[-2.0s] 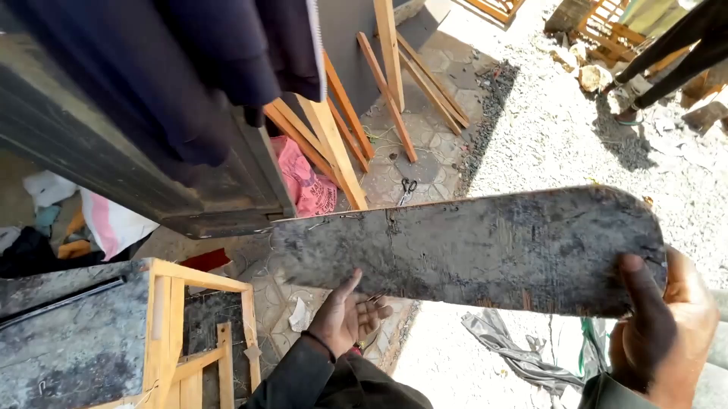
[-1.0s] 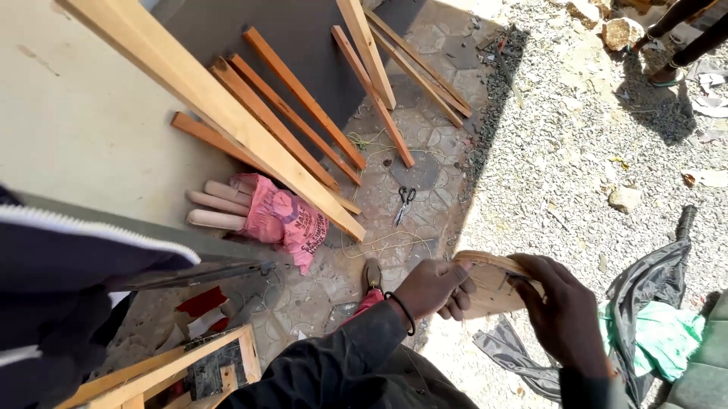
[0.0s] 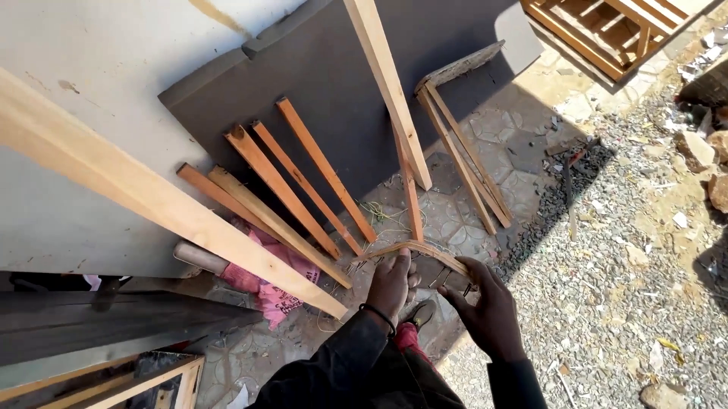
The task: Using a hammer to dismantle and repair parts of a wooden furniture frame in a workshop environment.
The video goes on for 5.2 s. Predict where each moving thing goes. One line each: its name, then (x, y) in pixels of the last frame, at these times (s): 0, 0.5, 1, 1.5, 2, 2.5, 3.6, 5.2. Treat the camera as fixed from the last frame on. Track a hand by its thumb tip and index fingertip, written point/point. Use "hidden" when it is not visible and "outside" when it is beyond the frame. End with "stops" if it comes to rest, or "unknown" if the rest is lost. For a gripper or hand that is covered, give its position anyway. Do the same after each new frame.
short weathered plywood board with rounded end: (423, 266) (452, 222) (439, 199) (379, 179) (340, 170) (345, 159) (356, 161) (356, 161)
long mottled rounded board with wooden legs: (464, 64) (464, 64) (464, 64) (464, 64) (464, 64) (464, 64) (464, 64) (481, 60)
light wooden leg slat: (457, 165) (457, 165) (457, 165) (457, 165) (457, 165) (457, 165) (457, 165) (489, 150)
left hand: (403, 247)/(408, 271) (424, 206)/(437, 221) (411, 183)/(422, 193) (362, 170)/(371, 172) (334, 154)/(333, 158) (364, 155)/(355, 167) (491, 135)/(486, 147) (475, 84)/(466, 84)
right hand: (439, 291)/(457, 261) (510, 242)/(520, 226) (511, 247)/(521, 237) (464, 192)/(472, 189) (451, 171)/(458, 168) (496, 167)/(497, 168) (562, 107)/(561, 117) (553, 143)/(554, 138)

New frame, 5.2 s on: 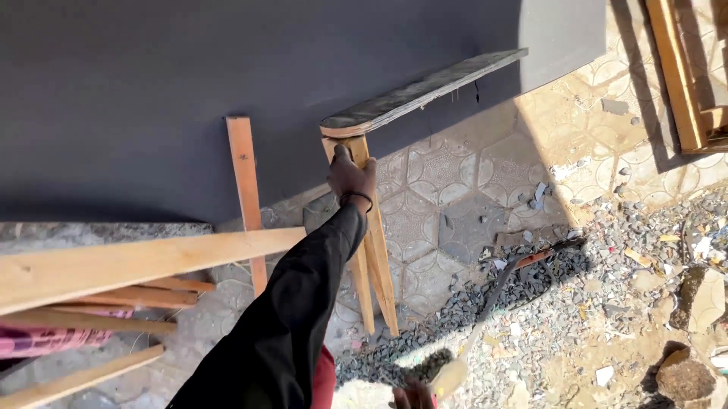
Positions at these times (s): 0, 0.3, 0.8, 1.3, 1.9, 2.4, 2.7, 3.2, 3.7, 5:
long mottled rounded board with wooden legs: (423, 91) (452, 164) (514, 297) (403, 399) outside outside outside outside outside outside
light wooden leg slat: (378, 250) (388, 241) (390, 399) outside hidden hidden hidden outside outside outside
left hand: (369, 162)/(351, 156) (411, 262)/(388, 260) outside outside outside outside outside outside outside outside
right hand: (397, 381)/(411, 366) (476, 278)/(468, 263) (505, 395)/(479, 372) outside outside outside outside outside outside outside

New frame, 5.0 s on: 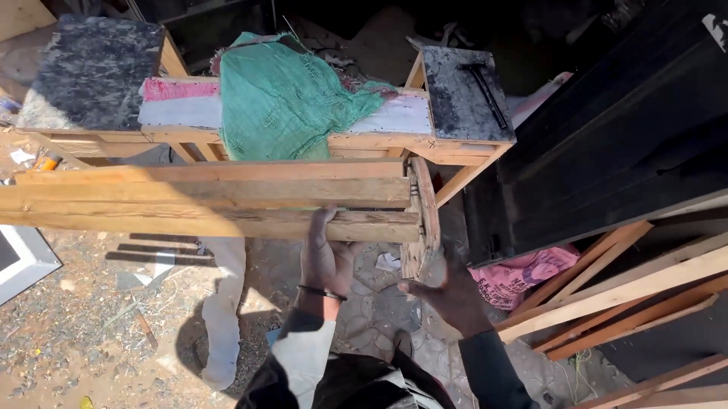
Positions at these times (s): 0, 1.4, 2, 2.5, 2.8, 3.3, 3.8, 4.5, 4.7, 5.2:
long mottled rounded board with wooden legs: (423, 222) (436, 231) (365, 69) (410, 9) (456, 7) outside outside (446, 0) outside outside
light wooden leg slat: (210, 220) (391, 84) (612, 91) (575, 71) (547, 15) (543, 3) outside (550, 25) (543, 26) (524, 27)
black metal claw hammer: (487, 93) (487, 93) (487, 93) (487, 93) (487, 93) (487, 93) (508, 116) (550, 163) (487, 187) (477, 182)
left hand: (332, 209)/(329, 201) (390, 2)/outside outside (628, 31)/(617, 8) (571, 18)/(571, 14) (543, 49)/(529, 51) (558, 56)/(541, 58) (544, 56)/(547, 39) (544, 51)/(548, 36) outside/(578, 5)
right hand: (405, 281)/(437, 238) (437, 247)/(436, 241) (435, 157)/(424, 157) (422, 121)/(408, 125) (434, 144)/(422, 150) (468, 151)/(481, 152) (492, 130)/(501, 130) (516, 176)/(508, 199) (458, 195)/(448, 210) (446, 186)/(438, 202)

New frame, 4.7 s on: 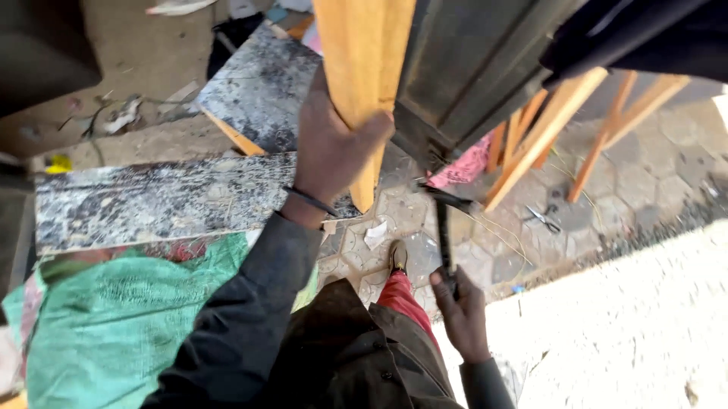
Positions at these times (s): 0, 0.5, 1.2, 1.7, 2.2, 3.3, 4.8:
long mottled rounded board with wooden legs: (188, 202) (186, 235) (213, 192) (203, 203) (185, 218) (163, 217) (163, 218)
light wooden leg slat: (353, 74) (357, 160) (362, 139) (319, 82) (317, 67) (328, 75) (330, 82)
black metal claw hammer: (444, 233) (431, 242) (399, 220) (677, 358) (717, 252) outside (445, 224)
left hand: (388, 112)/(369, 76) (396, 80)/(394, 67) (367, 33)/(348, 94) (370, 51)/(358, 96) (378, 60)/(368, 95) (376, 63)/(378, 40) (381, 68)/(376, 38)
right hand: (431, 277)/(435, 291) (416, 285)/(421, 297) (406, 261)/(414, 265) (500, 300)/(508, 283) (585, 265)/(545, 275) outside/(503, 374) (432, 276)/(422, 292)

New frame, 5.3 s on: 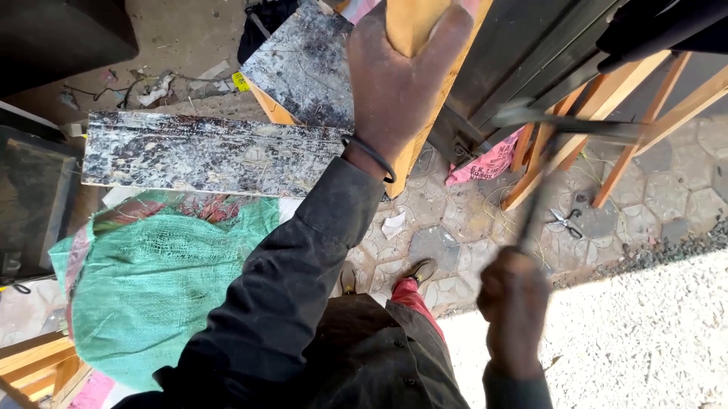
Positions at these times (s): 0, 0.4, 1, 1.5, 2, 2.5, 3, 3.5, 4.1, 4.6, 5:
long mottled rounded board with wooden legs: (233, 155) (216, 159) (227, 150) (225, 154) (206, 151) (192, 157) (202, 157) (213, 161) (205, 141) (205, 141) (204, 130)
light wooden leg slat: (412, 28) (396, 29) (409, 29) (406, 33) (423, 14) (420, 9) (408, 51) (389, 52) (333, 59) (221, 75) (180, 118)
black metal claw hammer: (539, 187) (420, 223) (418, 225) (416, 226) (510, 229) (417, 246) (422, 223) (428, 211) (438, 192) (416, 182) (419, 174)
left hand: (466, 10)/(453, 36) (459, 3)/outside (469, 8)/outside (460, 27)/(456, 38) (455, 43)/(456, 43) (454, 45)/(453, 52) (441, 74)/(420, 105) (430, 63)/(407, 118) (365, 52)/(366, 93) (268, 83)/(307, 106) (235, 112)/(272, 131)
right hand: (500, 269)/(499, 285) (427, 255)/(436, 273) (434, 264)/(438, 277) (418, 261)/(432, 283) (484, 287)/(467, 298) (419, 270)/(426, 296) (423, 255)/(427, 270) (484, 277)/(477, 279) (427, 227)/(435, 255) (420, 214)/(435, 245) (429, 199)/(445, 226)

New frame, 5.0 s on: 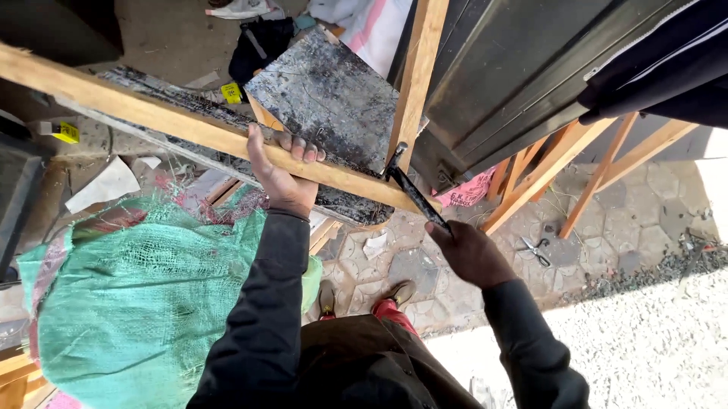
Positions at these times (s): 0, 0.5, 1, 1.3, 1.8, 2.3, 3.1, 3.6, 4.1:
long mottled rounded board with wooden legs: (222, 142) (220, 138) (228, 134) (250, 134) (240, 136) (232, 134) (322, 146) (310, 130) (288, 130)
light wooden leg slat: (193, 128) (232, 93) (188, 65) (200, 60) (236, 52) (475, 105) (568, 224) (535, 222) (545, 223)
black metal claw hammer: (417, 198) (426, 176) (435, 150) (466, 92) (368, 36) (553, 252) (561, 320) (541, 219) (547, 231)
left hand: (249, 126)/(283, 147) (292, 87)/(305, 110) (342, 101)/(327, 104) (316, 81)/(303, 85) (365, 99)/(346, 104) (417, 167)/(386, 148) (394, 152)/(372, 147) (396, 134)/(375, 113) (385, 90)/(360, 77)
right hand: (427, 222)/(440, 249) (439, 204)/(457, 233) (432, 179)/(439, 203) (435, 134)/(447, 156) (371, 90)/(381, 65) (520, 276)/(516, 272) (536, 322)/(528, 322) (526, 213)/(516, 219) (527, 225)/(519, 231)

